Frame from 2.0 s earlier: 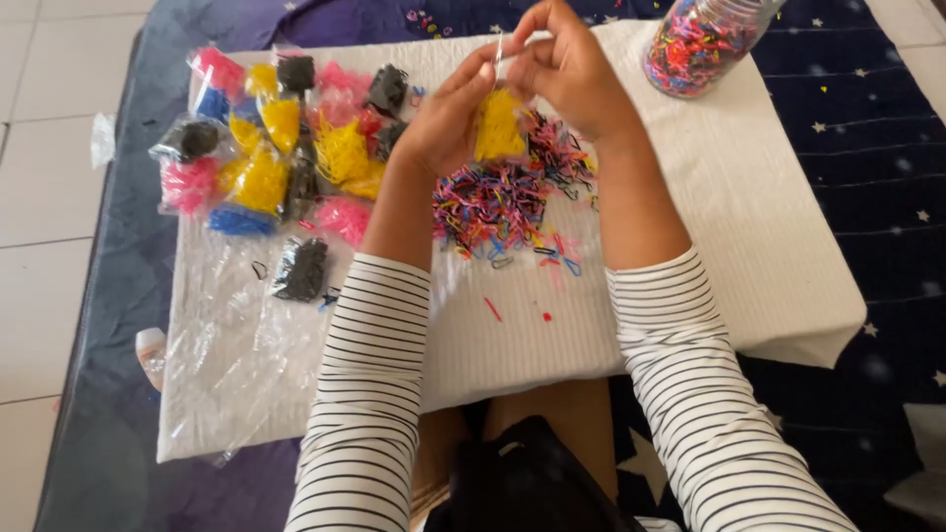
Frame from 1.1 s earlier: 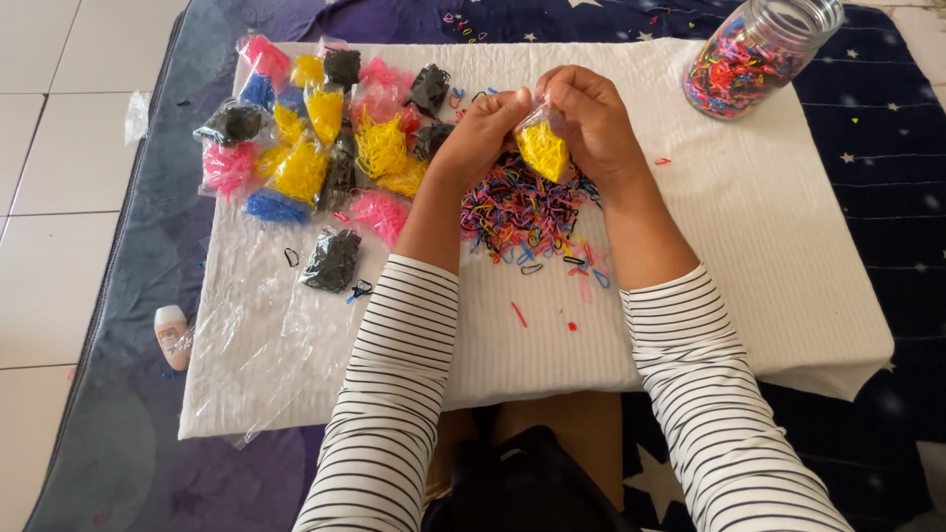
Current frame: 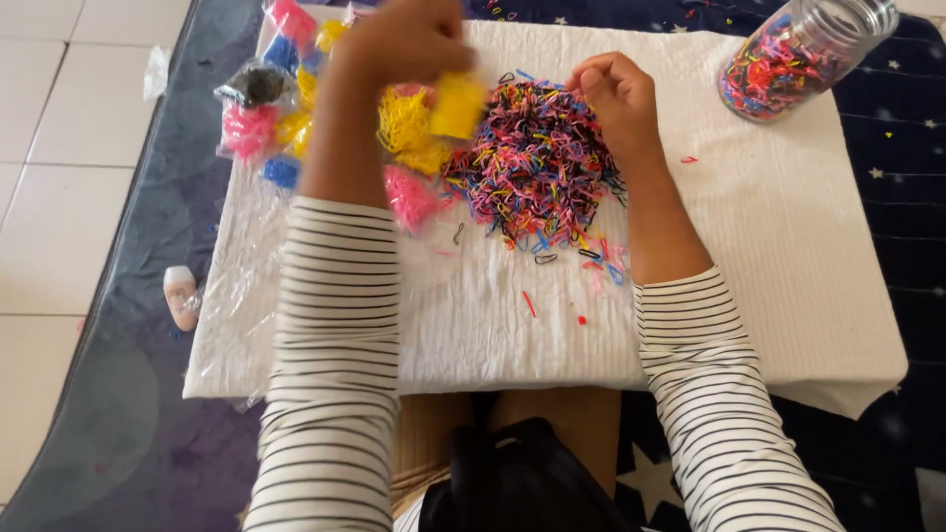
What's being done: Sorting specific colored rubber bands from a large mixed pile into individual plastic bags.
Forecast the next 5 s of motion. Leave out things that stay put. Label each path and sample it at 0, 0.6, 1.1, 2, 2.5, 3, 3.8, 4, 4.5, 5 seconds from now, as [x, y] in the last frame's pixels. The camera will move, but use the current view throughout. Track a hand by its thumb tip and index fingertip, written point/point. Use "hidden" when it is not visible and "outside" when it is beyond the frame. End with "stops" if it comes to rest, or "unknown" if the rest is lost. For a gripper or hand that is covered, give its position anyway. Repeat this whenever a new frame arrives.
small plastic bag of yellow rubber bands: [458, 103] [420, 137] stops
bunch of mixed-color rubber bands: [532, 148] [532, 148] [547, 132] [563, 120] [550, 106] [544, 101] stops
left hand: [460, 59]/[447, 60] [410, 41]/[423, 17] [544, 103]/[543, 65] [542, 136]/[580, 48] [569, 114]/[569, 82] [546, 128]/[551, 121] [550, 129]/[551, 112] [555, 124]/[550, 106] [553, 128]/[547, 112] [545, 130]/[548, 115]
right hand: [581, 68]/[573, 79] [602, 62]/[599, 72] [577, 146]/[536, 105] [573, 86]/[561, 73] [598, 92]/[586, 90] [583, 95]/[578, 97] [694, 146]/[694, 151] [670, 168]/[679, 166] [642, 135]/[639, 128] [595, 87]/[591, 86]

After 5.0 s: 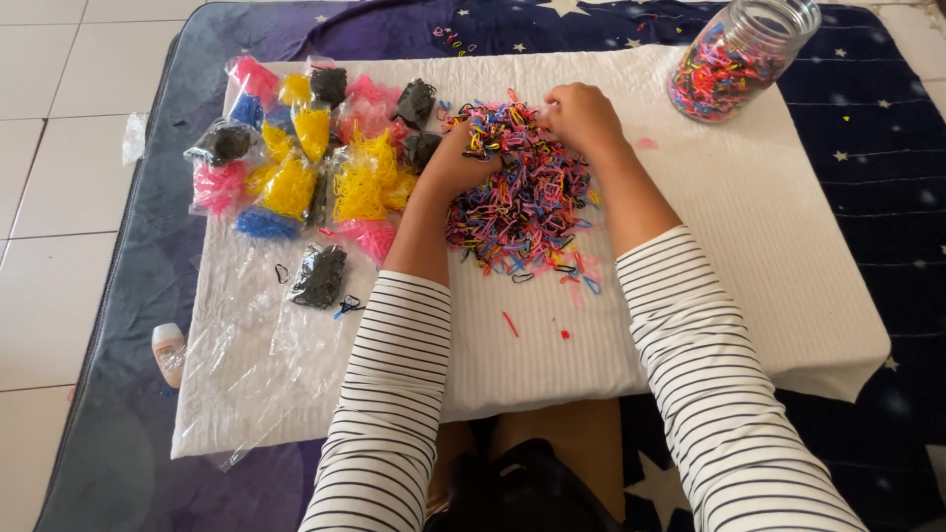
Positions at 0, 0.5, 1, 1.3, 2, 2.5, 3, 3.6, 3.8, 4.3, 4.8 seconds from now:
right hand: [549, 110]/[545, 109] [614, 113]/[612, 114] [560, 127]/[550, 128] [617, 109]/[612, 110] [597, 109]/[592, 109] [506, 137]/[501, 121] [535, 118]/[532, 113] [569, 149]/[563, 141] [567, 177]/[565, 160] [578, 117]/[566, 114] [551, 108]/[540, 109]

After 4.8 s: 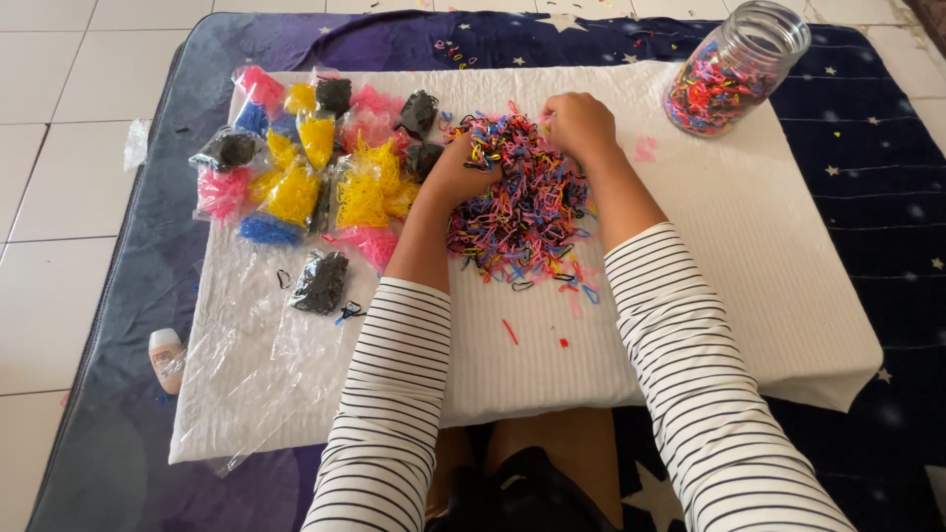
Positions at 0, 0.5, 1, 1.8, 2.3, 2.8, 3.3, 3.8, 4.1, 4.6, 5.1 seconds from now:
right hand: [555, 123]/[544, 123] [635, 144]/[633, 143] [632, 143]/[625, 139] [517, 130]/[512, 130] [622, 122]/[618, 123] [554, 143]/[551, 143] [538, 132]/[532, 125] [621, 133]/[617, 126] [573, 128]/[558, 127] [639, 138]/[624, 132] [627, 112]/[619, 110]

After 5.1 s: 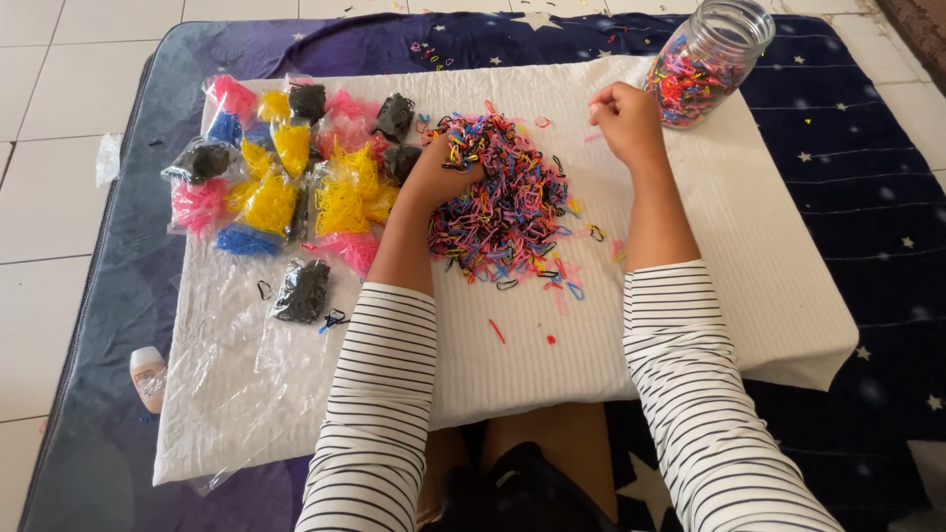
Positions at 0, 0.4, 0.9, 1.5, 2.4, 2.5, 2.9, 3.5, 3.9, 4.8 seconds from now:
bunch of mixed-color rubber bands: [470, 142] [469, 142] [468, 140] [466, 138] [490, 136] [491, 137] [516, 184] stops
left hand: [483, 165]/[479, 157] [491, 166]/[483, 143] [494, 162]/[487, 137] [496, 163]/[484, 147] [521, 149]/[504, 105] [520, 137]/[498, 126] [492, 146]/[491, 131] [500, 165]/[489, 138] [494, 158]/[489, 134] [487, 132]/[482, 127]
right hand: [598, 111]/[590, 109] [542, 119]/[525, 109] [521, 127]/[511, 123] [493, 137]/[487, 131] [510, 114]/[505, 111] [512, 114]/[506, 111] [606, 129]/[598, 129] [529, 124]/[525, 121] [568, 129]/[559, 124] [519, 128]/[510, 112]

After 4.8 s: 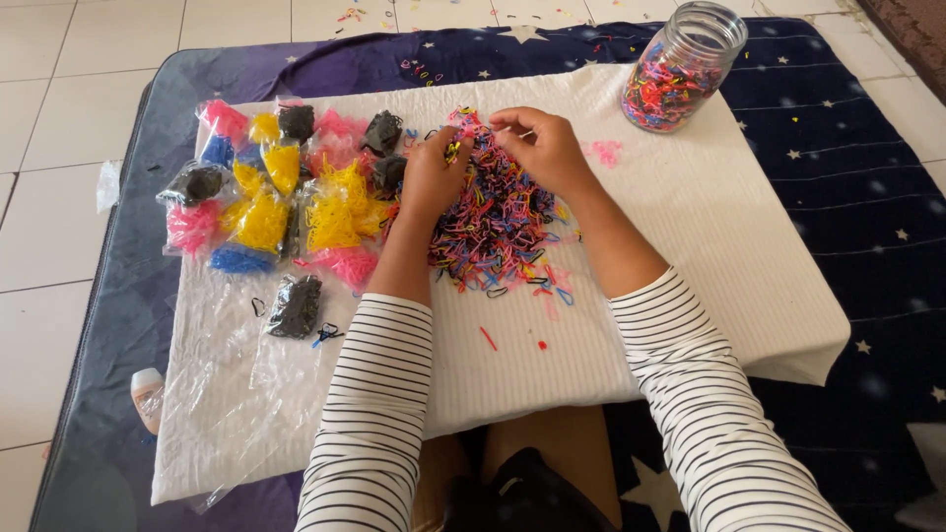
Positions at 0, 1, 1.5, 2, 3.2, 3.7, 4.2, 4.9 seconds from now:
bunch of mixed-color rubber bands: [488, 185] [488, 185] [485, 189] [496, 172] [495, 204] [495, 204] [489, 172] [442, 128]
left hand: [468, 140]/[464, 136] [486, 160]/[480, 135] [520, 207]/[519, 184] [497, 172]/[493, 154] [493, 139]/[484, 130] [515, 152]/[475, 111] [484, 179]/[485, 144] [448, 144]/[443, 123]
right hand: [497, 135]/[488, 120] [590, 145]/[582, 145] [583, 133]/[579, 129] [533, 168]/[531, 158] [549, 129]/[547, 123] [588, 137]/[575, 133] [562, 125]/[544, 124] [473, 161]/[468, 157]

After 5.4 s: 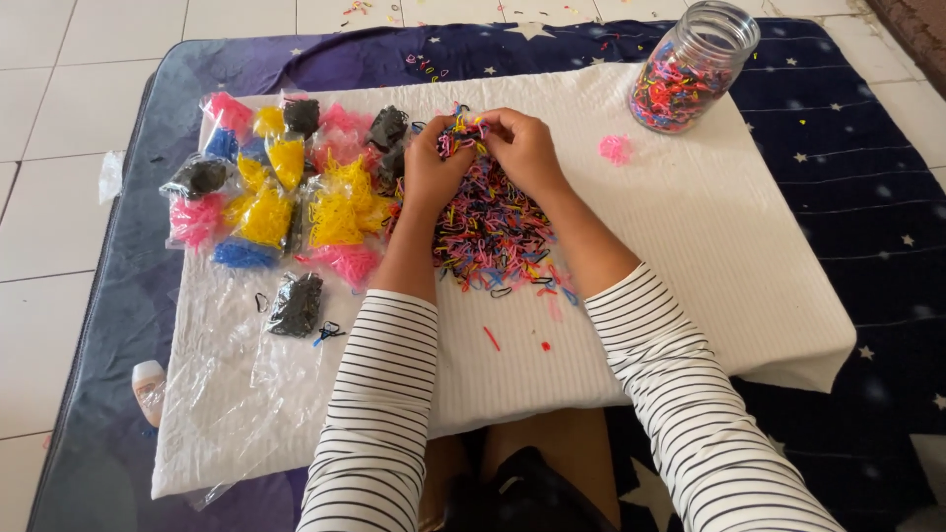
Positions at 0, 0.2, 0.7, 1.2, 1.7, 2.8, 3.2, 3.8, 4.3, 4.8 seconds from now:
bunch of mixed-color rubber bands: [461, 134] [457, 133] [454, 130] [458, 132] [475, 151] [496, 202] [496, 202] [488, 165] [475, 149] [475, 145]
left hand: [472, 150]/[466, 130] [463, 143]/[458, 125] [463, 139]/[460, 127] [469, 145]/[464, 129] [484, 158]/[474, 133] [496, 136]/[491, 111] [470, 142]/[461, 115] [492, 183]/[490, 148] [484, 170]/[477, 137] [479, 165]/[470, 136]
right hand: [482, 134]/[472, 116] [498, 123]/[493, 114] [502, 150]/[489, 150] [486, 130]/[482, 125] [535, 129]/[534, 124] [557, 144]/[554, 144] [499, 148]/[491, 146] [517, 131]/[512, 127] [496, 147]/[489, 140] [483, 180]/[493, 155]

